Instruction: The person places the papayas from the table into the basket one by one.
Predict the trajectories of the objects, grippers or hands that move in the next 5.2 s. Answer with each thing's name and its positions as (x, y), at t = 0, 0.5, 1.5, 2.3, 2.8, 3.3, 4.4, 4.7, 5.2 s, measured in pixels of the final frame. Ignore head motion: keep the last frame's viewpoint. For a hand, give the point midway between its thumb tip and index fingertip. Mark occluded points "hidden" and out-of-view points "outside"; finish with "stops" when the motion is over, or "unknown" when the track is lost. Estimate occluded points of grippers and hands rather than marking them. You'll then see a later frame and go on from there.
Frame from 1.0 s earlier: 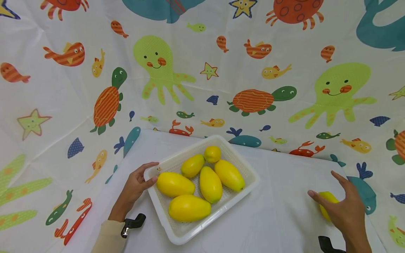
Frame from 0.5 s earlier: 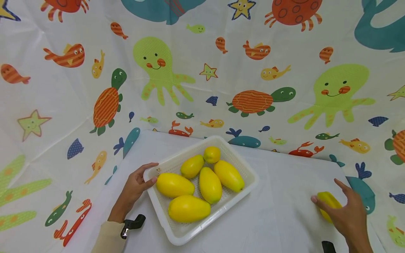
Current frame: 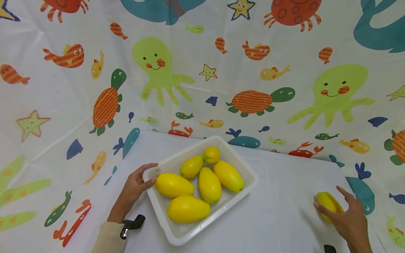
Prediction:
yellow papaya: (330, 207) (330, 206) (312, 202) (299, 198) (293, 192) (288, 188) (265, 174) (258, 170) (246, 167)
right hand: (327, 197) (324, 202) (307, 199) (293, 195) (287, 190) (280, 184) (258, 173) (250, 170) (238, 168)

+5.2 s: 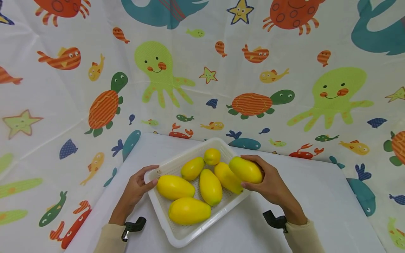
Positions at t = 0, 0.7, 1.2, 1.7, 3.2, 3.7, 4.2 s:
yellow papaya: (246, 170) (235, 175) (229, 176) (227, 178) (225, 181) stops
left hand: (153, 174) (153, 176) (153, 173) (154, 173) (153, 173) (149, 170) (154, 164)
right hand: (238, 171) (228, 176) (221, 178) (220, 180) (219, 174) (230, 165) (236, 163)

